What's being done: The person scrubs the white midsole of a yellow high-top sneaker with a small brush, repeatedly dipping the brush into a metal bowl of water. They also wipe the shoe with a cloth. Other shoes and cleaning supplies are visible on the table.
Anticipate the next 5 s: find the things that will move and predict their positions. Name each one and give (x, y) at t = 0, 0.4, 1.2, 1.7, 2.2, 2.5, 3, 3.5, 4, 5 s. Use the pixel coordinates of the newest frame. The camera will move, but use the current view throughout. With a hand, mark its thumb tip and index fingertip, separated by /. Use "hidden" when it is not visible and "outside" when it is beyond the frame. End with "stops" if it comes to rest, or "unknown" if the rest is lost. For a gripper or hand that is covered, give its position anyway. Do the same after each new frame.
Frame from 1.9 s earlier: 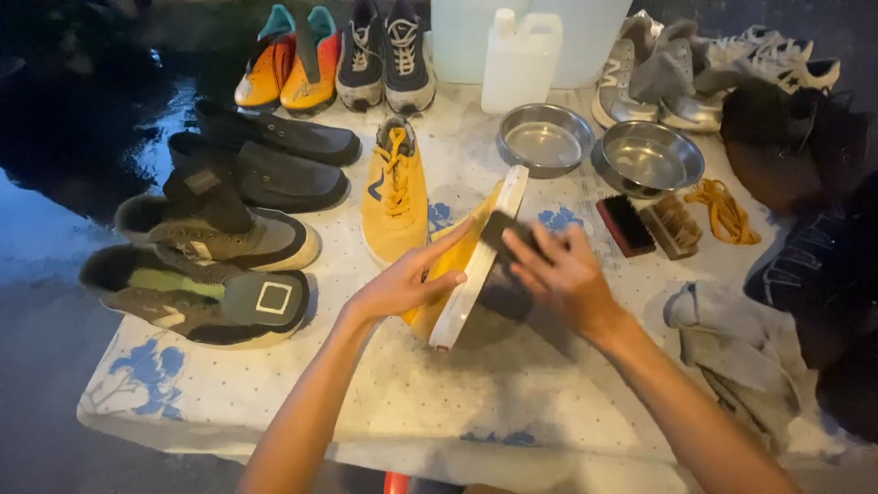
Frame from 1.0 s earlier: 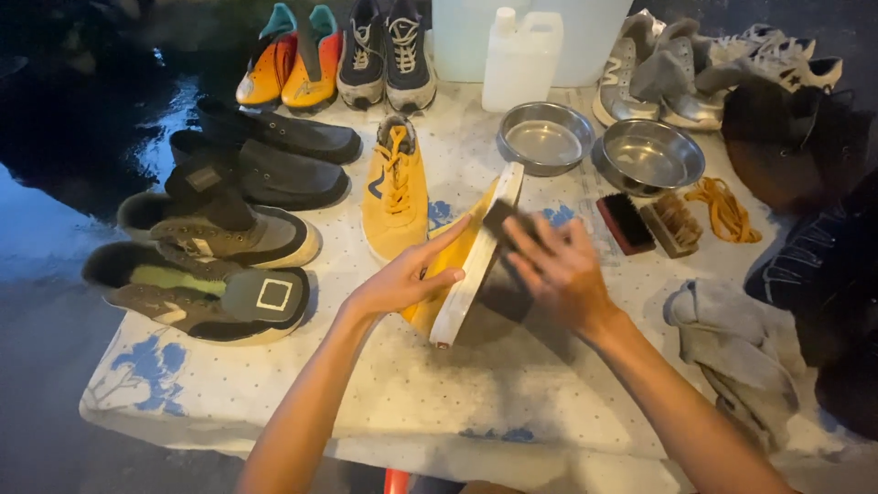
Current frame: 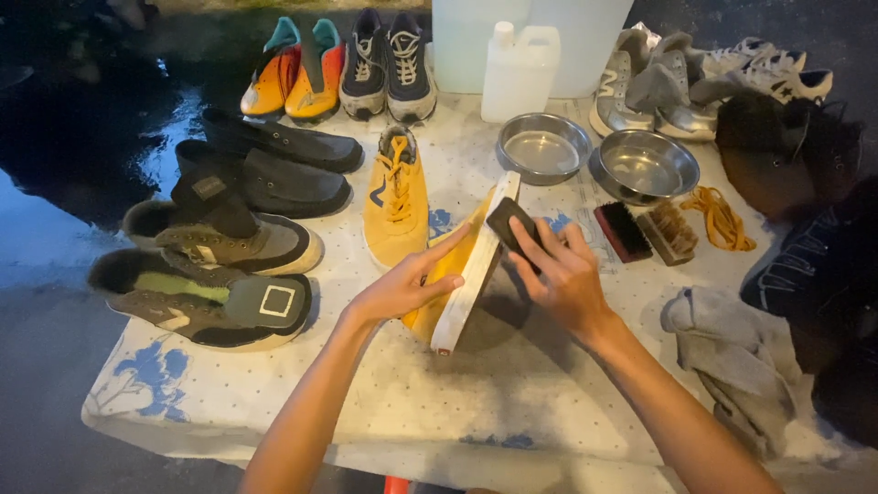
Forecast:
small black scrub brush: (513, 226) (503, 241) (490, 276) (486, 283) (464, 329) (467, 322) (556, 208) (546, 119) (532, 141) (534, 149)
grey cloth: (730, 365) (730, 365) (730, 365) (730, 365) (730, 365) (730, 365) (730, 365) hidden hidden (697, 329)
left hand: (462, 280)/(472, 222) (463, 282)/(473, 222) (446, 260)/(466, 224) stops
right hand: (515, 251)/(513, 226) (507, 267)/(498, 244) (497, 293)/(479, 269) (491, 320)/(482, 287) (477, 353)/(458, 328) (475, 350)/(458, 322) (551, 236)/(570, 189) (546, 142)/(552, 109) (540, 158)/(536, 134) (677, 371)/(698, 311)

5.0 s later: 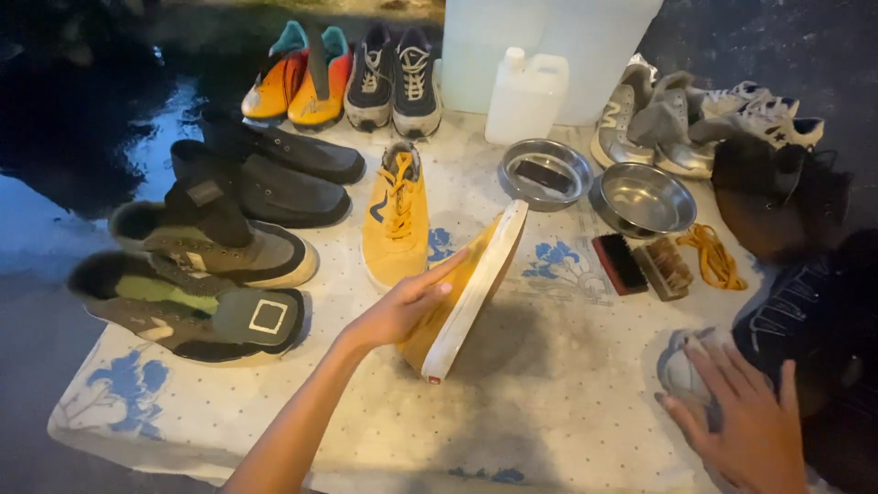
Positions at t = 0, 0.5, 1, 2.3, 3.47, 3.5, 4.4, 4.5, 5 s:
grey cloth: (693, 368) (598, 330) (499, 259) (478, 308) (519, 379) (516, 379) (492, 338) (473, 335) (448, 378)
right hand: (666, 405)/(688, 345) (607, 324)/(631, 285) (503, 264)/(496, 248) (479, 326)/(468, 306) (573, 333)/(565, 309) (570, 331)/(567, 303) (492, 346)/(497, 300) (475, 331)/(468, 292) (456, 398)/(436, 386)

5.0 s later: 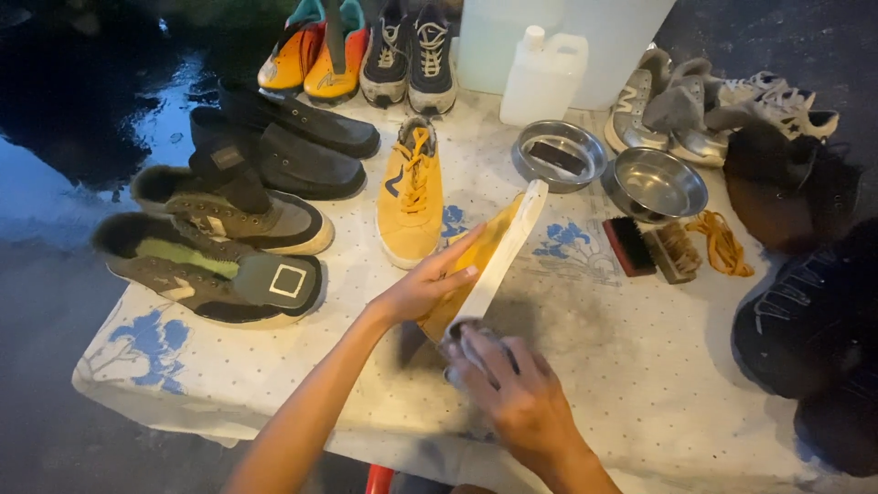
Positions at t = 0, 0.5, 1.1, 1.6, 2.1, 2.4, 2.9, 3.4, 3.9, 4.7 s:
grey cloth: (469, 346) (527, 355) (638, 309) (646, 330) (656, 347) (654, 342) (635, 308) (611, 308) (609, 311) (648, 340)
left hand: (476, 270)/(484, 226) (478, 274)/(476, 215) (480, 256)/(508, 212) (472, 233)/(493, 202) (466, 223)/(482, 202) (472, 232)/(489, 218) (473, 235)/(488, 218) (472, 231)/(486, 210) (479, 237)/(494, 214) (481, 238)/(495, 213)
right hand: (474, 368)/(454, 355) (531, 373)/(520, 328) (642, 349)/(627, 278) (615, 320)/(591, 308) (644, 304)/(611, 303) (634, 302)/(615, 300) (639, 278)/(639, 289) (604, 275)/(599, 272) (603, 272)/(598, 270) (613, 302)/(621, 317)

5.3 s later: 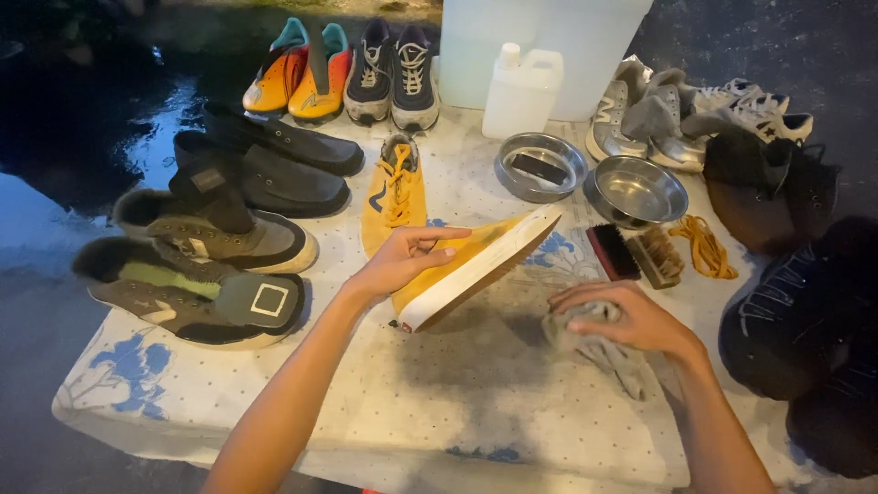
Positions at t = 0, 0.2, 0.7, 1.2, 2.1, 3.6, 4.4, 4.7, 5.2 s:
yellow high-top sneaker without laces: (471, 268) (471, 266) (468, 265) (470, 255) (475, 248) stops
small black scrub brush: (538, 169) (538, 169) (538, 169) (537, 163) (539, 158) (537, 143) (546, 126) (535, 150) (540, 132)
grey cloth: (598, 343) (636, 324) (678, 317) (702, 297) stops
left hand: (461, 253)/(472, 226) (457, 251)/(472, 232) (456, 249)/(471, 232) (462, 238)/(478, 217) (466, 237)/(482, 216) (464, 236)/(480, 219) (449, 237)/(462, 214) (458, 235)/(470, 208) (453, 235)/(462, 212)
right hand: (567, 323)/(553, 313) (617, 297)/(603, 286) (668, 269)/(690, 261) (546, 163)/(549, 158) (551, 163)/(550, 153) (528, 159)/(534, 143) (543, 144)/(547, 124) (533, 166)/(533, 147) (540, 148)/(539, 138)

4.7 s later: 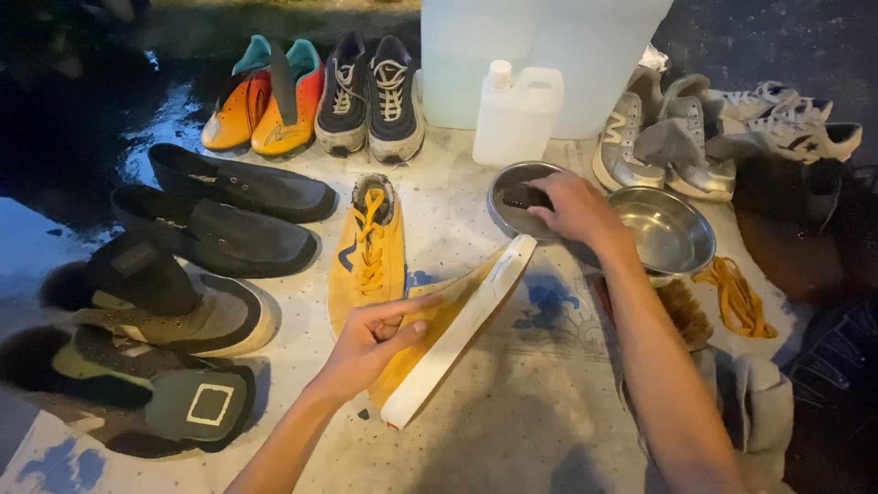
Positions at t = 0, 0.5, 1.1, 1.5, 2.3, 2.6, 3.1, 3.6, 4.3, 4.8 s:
small black scrub brush: (528, 198) (531, 183) (551, 148) (542, 170) (544, 182) (542, 181) (543, 183) (545, 155) (552, 148) (550, 149)
left hand: (431, 326)/(445, 291) (426, 321)/(437, 291) (440, 334)/(441, 290) (437, 336)/(438, 296) (434, 331)/(437, 293) (436, 334)/(439, 295) (435, 338)/(440, 299) (440, 332)/(457, 295) (440, 341)/(449, 306) (444, 338)/(454, 306)
right hand: (528, 212)/(528, 187) (534, 196)/(533, 181) (544, 177)/(541, 151) (543, 187)/(537, 172) (550, 201)/(544, 182) (545, 194)/(537, 177) (537, 199)/(535, 177) (542, 175)/(538, 142) (555, 167)/(550, 138) (559, 170)/(552, 140)

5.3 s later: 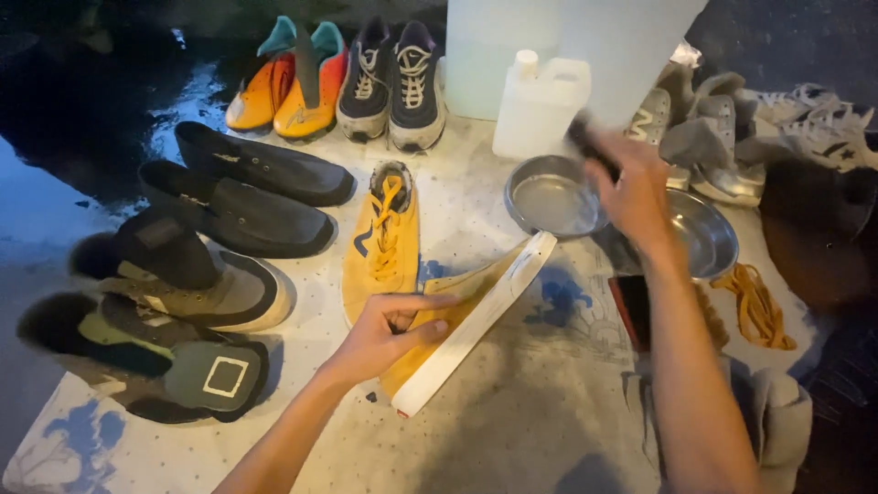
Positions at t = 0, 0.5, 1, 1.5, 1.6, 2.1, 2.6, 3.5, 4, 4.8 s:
small black scrub brush: (589, 140) (565, 148) (571, 169) (569, 171) (584, 146) (568, 158) (574, 152) (572, 146) (565, 158) (575, 154)
right hand: (578, 165)/(588, 137) (566, 169)/(563, 152) (562, 187)/(566, 159) (577, 189)/(570, 160) (590, 168)/(594, 124) (574, 174)/(570, 140) (579, 172)/(576, 140) (582, 166)/(578, 126) (573, 179)/(567, 136) (570, 179)/(568, 146)

